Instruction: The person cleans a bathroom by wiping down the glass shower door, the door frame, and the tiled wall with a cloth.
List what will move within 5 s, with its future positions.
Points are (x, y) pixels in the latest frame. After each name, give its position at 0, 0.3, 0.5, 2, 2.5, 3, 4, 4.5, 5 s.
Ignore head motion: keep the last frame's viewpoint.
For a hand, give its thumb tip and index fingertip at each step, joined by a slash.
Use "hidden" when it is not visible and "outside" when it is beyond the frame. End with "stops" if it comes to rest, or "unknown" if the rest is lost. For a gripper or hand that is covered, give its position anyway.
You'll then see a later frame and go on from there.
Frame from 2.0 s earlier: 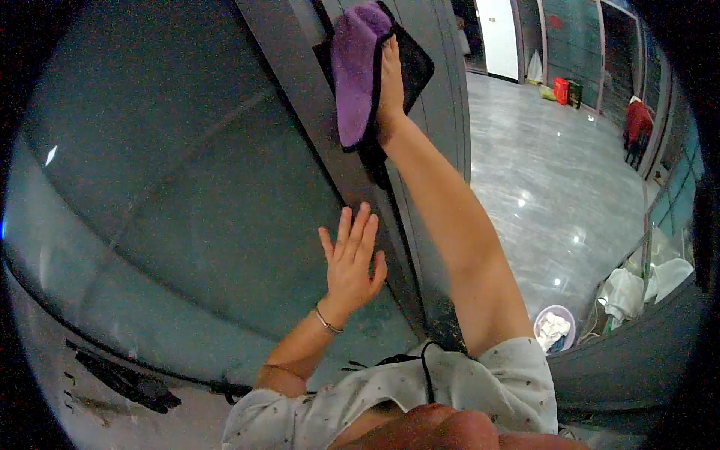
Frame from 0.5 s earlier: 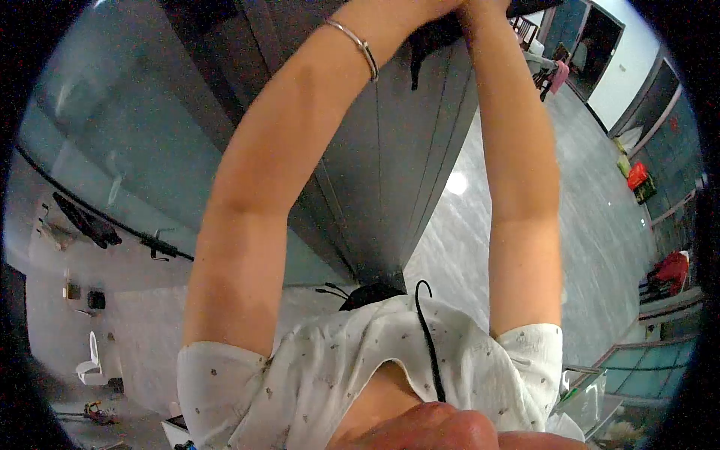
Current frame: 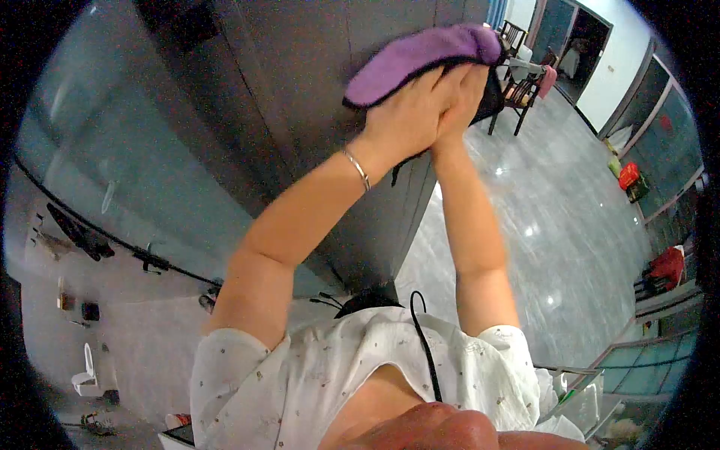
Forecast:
purple and black cleaning cloth: (425, 62) (418, 135) (414, 162) (285, 79) (309, 112) (327, 183) (341, 195) (348, 79) (378, 100)
left hand: (461, 104)/(465, 62) (438, 168)/(440, 143) (430, 192)/(431, 173) (273, 53)/(235, 15) (326, 148)/(294, 120) (337, 206)/(325, 186) (352, 212)/(335, 207) (368, 73)/(332, 31) (399, 127)/(388, 90)
right hand: (441, 68)/(457, 47) (424, 137)/(441, 122) (420, 155)/(430, 141) (257, 29)/outside (306, 133)/(310, 108) (326, 199)/(323, 179) (346, 202)/(335, 189) (351, 61)/(346, 18) (384, 104)/(400, 74)

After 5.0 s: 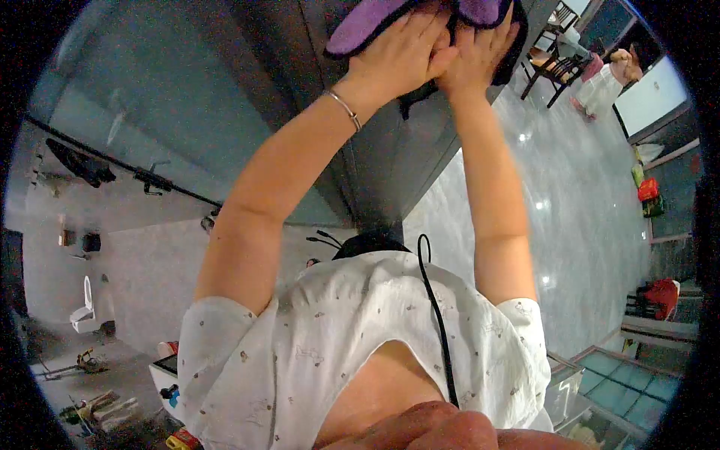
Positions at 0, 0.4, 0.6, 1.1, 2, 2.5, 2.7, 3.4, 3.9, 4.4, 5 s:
purple and black cleaning cloth: (433, 17) (406, 106) (398, 132) (398, 135) (401, 135) (402, 130) (399, 126) (421, 141) (401, 119) (375, 157) (370, 184)
left hand: (452, 48)/(445, 10) (417, 136)/(409, 128) (407, 156)/(404, 145) (407, 155)/(405, 143) (402, 151)/(407, 142) (402, 153)/(406, 142) (405, 153)/(411, 139) (417, 129)/(413, 111) (407, 134)/(405, 122) (380, 168)/(375, 158) (375, 190)/(370, 192)
right hand: (439, 22)/outside (401, 113)/(415, 88) (397, 140)/(401, 120) (401, 145)/(411, 120) (406, 146)/(413, 122) (407, 144)/(418, 118) (404, 138)/(416, 114) (445, 98)/(456, 95) (403, 131)/(412, 117) (382, 168)/(377, 155) (373, 189)/(362, 179)

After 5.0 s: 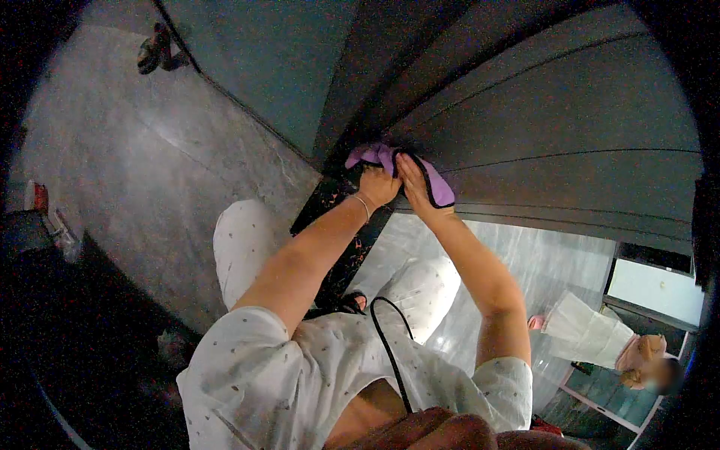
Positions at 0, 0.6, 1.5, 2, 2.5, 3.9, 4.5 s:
purple and black cleaning cloth: (399, 165) (394, 172) (465, 83) (420, 124) (434, 102) (378, 152) (367, 172)
left hand: (397, 176)/(387, 173) (385, 179)/(381, 156) (470, 129)/(439, 80) (407, 145)/(393, 119) (419, 131)/(400, 102) (368, 152)/(364, 142) (371, 158)/(380, 153)
right hand: (403, 177)/(399, 153) (393, 175)/(384, 157) (480, 97)/(453, 55) (402, 142)/(392, 118) (428, 123)/(407, 100) (353, 149)/(355, 138) (435, 241)/(426, 222)

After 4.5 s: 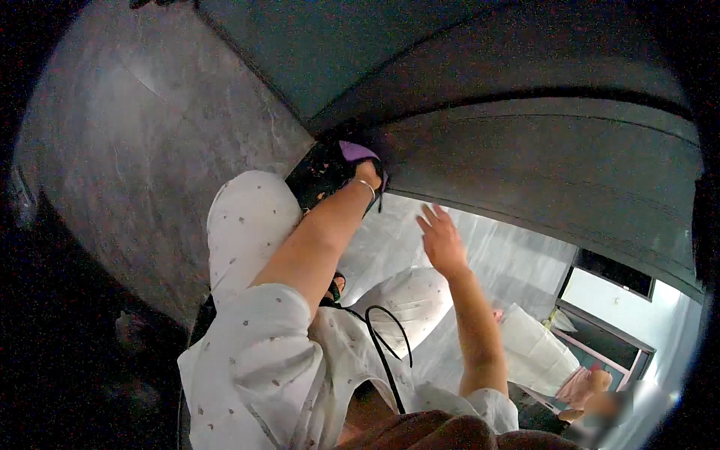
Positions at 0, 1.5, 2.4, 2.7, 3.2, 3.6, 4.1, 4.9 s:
purple and black cleaning cloth: (360, 157) (403, 205) (420, 173) (429, 162) (417, 117) (394, 145) (544, 124) (434, 136)
left hand: (366, 145)/(374, 142) (413, 187)/(426, 184) (425, 178)/(425, 175) (438, 171)/(432, 154) (418, 126)/(426, 106) (397, 168)/(401, 152) (568, 111)/(588, 95) (429, 148)/(435, 127)
right hand: (427, 232)/(421, 215) (444, 289)/(442, 281) (437, 278)/(433, 272) (433, 277)/(430, 271) (424, 269)/(422, 266) (424, 273)/(422, 270) (422, 267)/(420, 264) (423, 265)/(423, 261)

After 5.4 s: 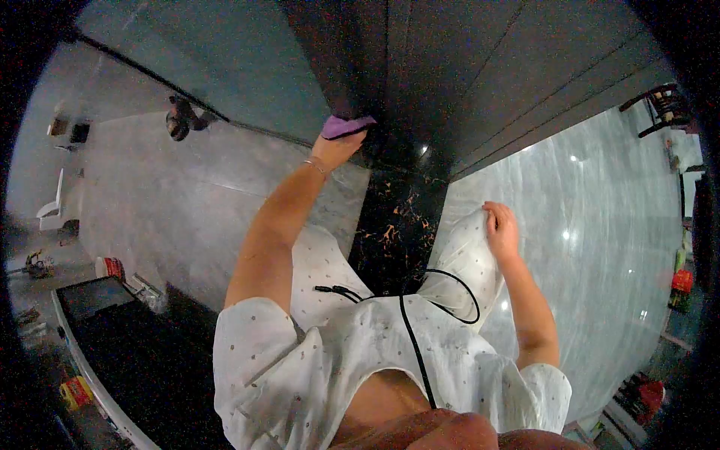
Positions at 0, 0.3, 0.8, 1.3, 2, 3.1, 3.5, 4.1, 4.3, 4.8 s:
purple and black cleaning cloth: (347, 128) (347, 147) (365, 166) (343, 138) (329, 59) outside outside hidden hidden outside
left hand: (359, 133)/(366, 121) (351, 158)/(360, 154) (366, 170)/(367, 167) (336, 148)/(344, 142) (343, 73)/(347, 70) outside outside unknown
right hand: (491, 212)/(488, 206) (495, 221)/(492, 215) (506, 231)/(499, 225) (507, 225)/(501, 216) unknown

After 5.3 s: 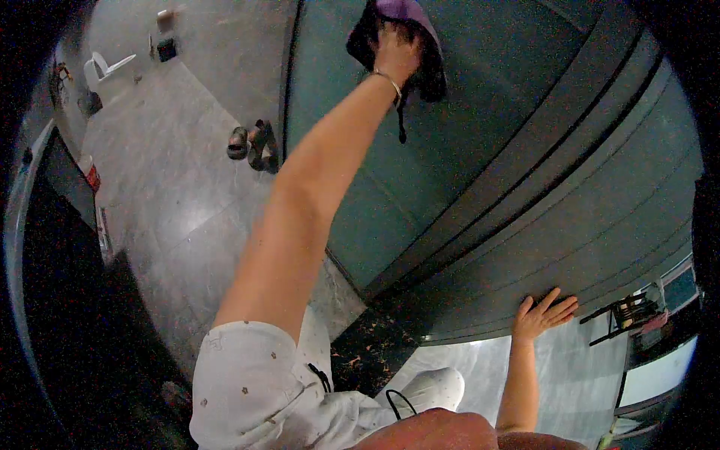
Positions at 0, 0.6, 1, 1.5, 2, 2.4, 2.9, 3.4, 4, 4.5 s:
purple and black cleaning cloth: (399, 43) (352, 128) (355, 186) (364, 226) (391, 99) (341, 55) (329, 116) (370, 189) (393, 165) (386, 150)
left hand: (412, 52)/(411, 33) (350, 117)/(351, 111) (342, 178)/(355, 171) (352, 215)/(369, 211) (411, 119)/(402, 99) (362, 57)/(347, 39) (326, 107)/(326, 101) (385, 207)/(385, 189) (411, 189)/(402, 169) (417, 181)/(396, 152)

